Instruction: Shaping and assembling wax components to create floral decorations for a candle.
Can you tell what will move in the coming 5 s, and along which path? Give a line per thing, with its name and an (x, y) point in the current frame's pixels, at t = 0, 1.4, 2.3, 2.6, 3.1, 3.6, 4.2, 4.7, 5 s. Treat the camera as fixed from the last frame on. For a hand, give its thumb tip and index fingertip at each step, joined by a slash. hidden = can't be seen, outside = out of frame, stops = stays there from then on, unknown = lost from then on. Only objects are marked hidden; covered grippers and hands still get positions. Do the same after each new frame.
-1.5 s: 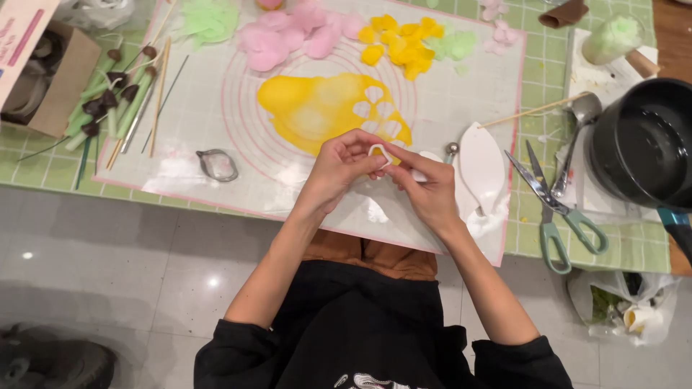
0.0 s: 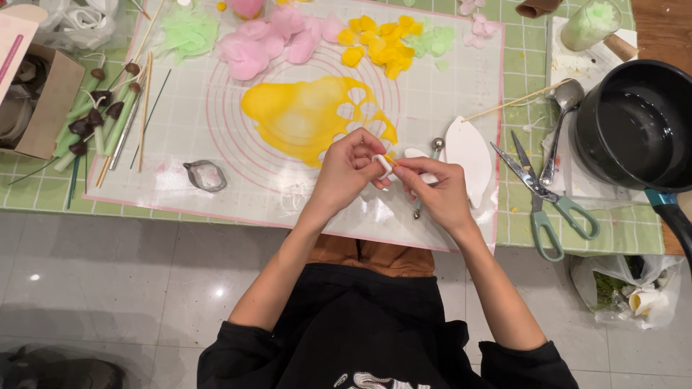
white silicone petal mold, bottom half: (428, 178) (427, 178) (474, 166) (471, 162) (458, 164) (456, 162) (456, 162) (464, 158) (458, 167)
white silicone petal mold, top half: (414, 155) hidden (420, 158) (432, 146) (453, 159) (448, 160) (447, 160) (457, 169) (451, 180)
yellow wax petal: (389, 162) (427, 176) (474, 165) (471, 162) hidden hidden hidden hidden (461, 177)
left hand: (384, 163)/(381, 153) (422, 173)/(418, 168) (416, 175)/(427, 146) (438, 162)/(445, 117) (451, 184)/(477, 127) (447, 183)/(458, 139) (446, 174)/(452, 133) (450, 182)/(457, 152) (448, 188)/(451, 154)
right hand: (399, 171)/(394, 163) (463, 141)/(415, 135) (502, 143)/(475, 129) (503, 141)/(473, 128) (484, 140)/(457, 125) (465, 146)/(454, 119) (461, 148)/(460, 117) (459, 172)/(484, 119) (446, 199)/(454, 140)

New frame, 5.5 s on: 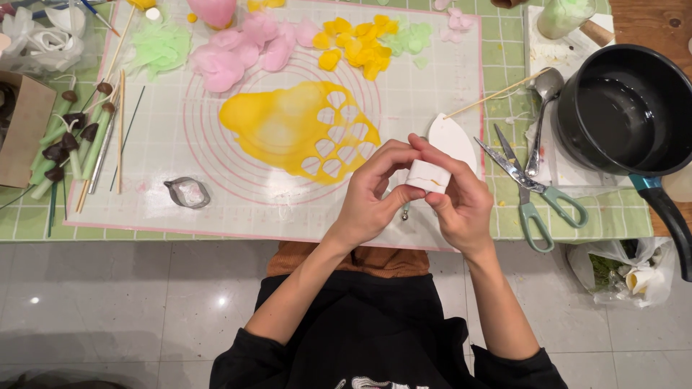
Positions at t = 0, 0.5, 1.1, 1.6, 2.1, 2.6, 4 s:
white silicone petal mold, bottom half: (430, 172) (421, 160) (415, 142) (419, 133) (420, 141) (443, 146) (441, 160)
white silicone petal mold, top half: (426, 183) (416, 165) (409, 147) (413, 140) (409, 146) (421, 143) (408, 165)
yellow wax petal: (434, 182) hidden hidden hidden hidden (437, 147) (435, 161)
left hand: (424, 191)/(424, 158) (412, 173)/(413, 157) (411, 147)/(407, 144) (415, 148)/(414, 132) (404, 142)/(410, 120) (429, 160)/(426, 130) (435, 174)/(428, 164)
right hand: (427, 199)/(424, 151) (426, 169)/(418, 149) (417, 146)/(411, 131) (424, 139)/(412, 123) (428, 155)/(425, 111) (443, 150)/(432, 134) (446, 161)/(436, 148)

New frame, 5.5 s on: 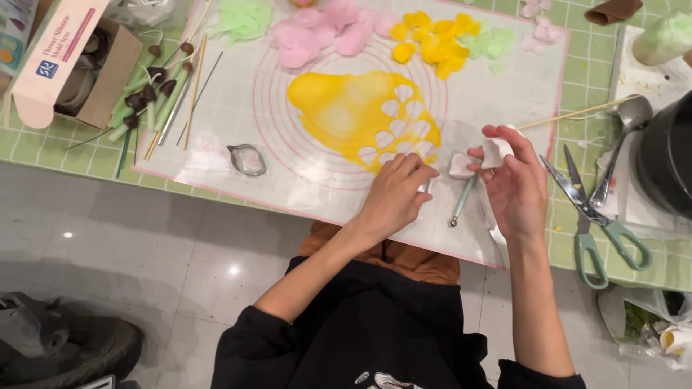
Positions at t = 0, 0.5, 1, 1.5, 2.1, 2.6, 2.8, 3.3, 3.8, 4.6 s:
small white petal cutter: (425, 186) (351, 137) (352, 135) (353, 133) (359, 131) (360, 128) (360, 129) (364, 136) stops
white silicone petal mold, bottom half: (495, 152) (425, 160) (394, 140) hidden hidden hidden hidden hidden hidden hidden
left hand: (424, 198)/(432, 177) (355, 151)/(356, 111) (356, 148)/(359, 113) (357, 148)/(358, 112) (356, 140)/(357, 122) (359, 136)/(359, 123) (359, 137)/(359, 123) (362, 147)/(360, 131) (359, 145)/(355, 135) (364, 151)/(363, 131)
right hand: (510, 156)/(499, 128) (398, 159)/(397, 146) (369, 142)/(367, 127) (363, 144)/(362, 125) (362, 141)/(370, 133) (366, 140)/(369, 131) (366, 141)/(369, 133) (372, 142)/(368, 139) (379, 155)/(363, 131) (384, 157)/(379, 135)

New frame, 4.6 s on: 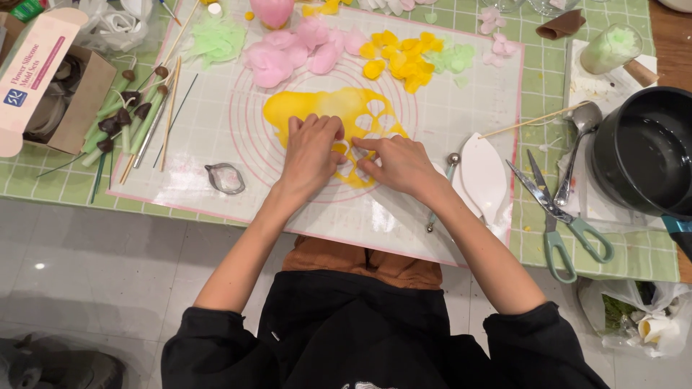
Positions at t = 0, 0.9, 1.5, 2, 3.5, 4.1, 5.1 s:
small white petal cutter: (341, 148) (397, 163) (413, 172) (421, 208) stops
white silicone petal mold, bottom half: hidden (436, 183) (467, 186) (485, 193) (447, 188) (484, 171) (488, 170)
white silicone petal mold, top half: (434, 172) (434, 172) (434, 172) (434, 172) (434, 172) (434, 172) (477, 170)
yellow wax petal: hidden hidden (424, 171) (444, 169) hidden (485, 171) hidden
left hand: (343, 159)/(340, 140) (398, 170)/(407, 156) (408, 170)/(412, 164) (429, 173)/(432, 168) (455, 179)/(470, 161) (461, 160)/(460, 143) (480, 191)/(506, 141)
right hand: (362, 164)/(356, 144) (402, 180)/(399, 160) (439, 174)/(433, 177) (460, 174)/(450, 177) (462, 173)/(442, 179) (510, 162)/(478, 161) (506, 162)/(474, 159)

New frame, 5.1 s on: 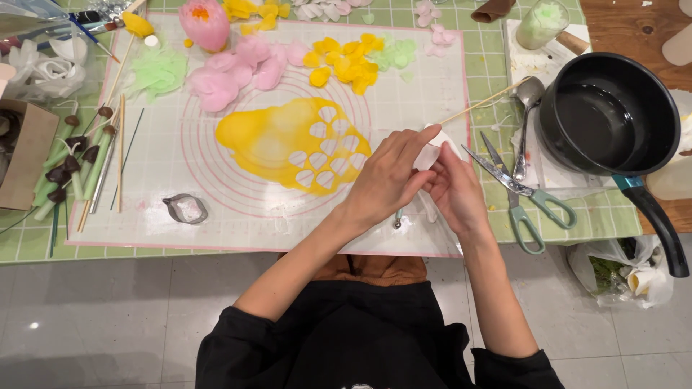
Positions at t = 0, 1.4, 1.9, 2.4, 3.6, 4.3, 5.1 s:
white silicone petal mold, bottom half: (435, 156) (397, 148) (396, 145) (423, 154) (432, 167) (430, 161) (448, 159)
white silicone petal mold, top half: (425, 158) (395, 155) (390, 150) (406, 158) hidden (396, 173) (400, 170)
yellow wax petal: hidden hidden hidden hidden (427, 168) (390, 127) hidden
left hand: (426, 177)/(436, 125) (394, 151)/(400, 143) (390, 142)/(386, 124) (413, 166)/(412, 142) (419, 169)/(422, 157) (381, 121)/(381, 116) (399, 185)/(406, 161)
right hand: (450, 145)/(421, 148) (402, 150)/(394, 141) (416, 142)/(389, 133) (426, 158)/(414, 142) (445, 164)/(424, 160) (448, 158)/(427, 142) (470, 141)/(448, 143)

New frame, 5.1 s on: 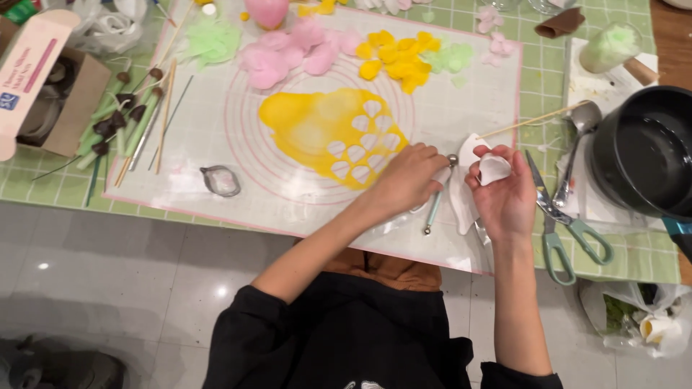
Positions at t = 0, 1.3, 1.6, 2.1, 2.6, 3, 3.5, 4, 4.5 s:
small white petal cutter: (413, 207) (413, 207) (413, 207) (376, 166) (340, 128) stops
white silicone petal mold, bottom half: (494, 170) (410, 135) (440, 123) (440, 129) (393, 127) (377, 126) (371, 122) hidden hidden
white silicone petal mold, top half: (441, 174) (340, 129) (420, 172) (425, 164) hidden hidden hidden hidden hidden
left hand: (437, 189)/(449, 166) (342, 143)/(342, 105) (417, 186)/(425, 162) (403, 202)/(414, 181) (340, 141)/(345, 111) (341, 143)/(344, 112) (335, 137)/(338, 119) (338, 137)/(336, 129) (338, 135)/(335, 133)
right hand: (521, 155)/(498, 154) (386, 131)/(381, 123) (441, 94)/(430, 95) (433, 108)/(421, 109) (367, 132)/(364, 119) (357, 139)/(353, 120) (352, 139)/(348, 120) stops

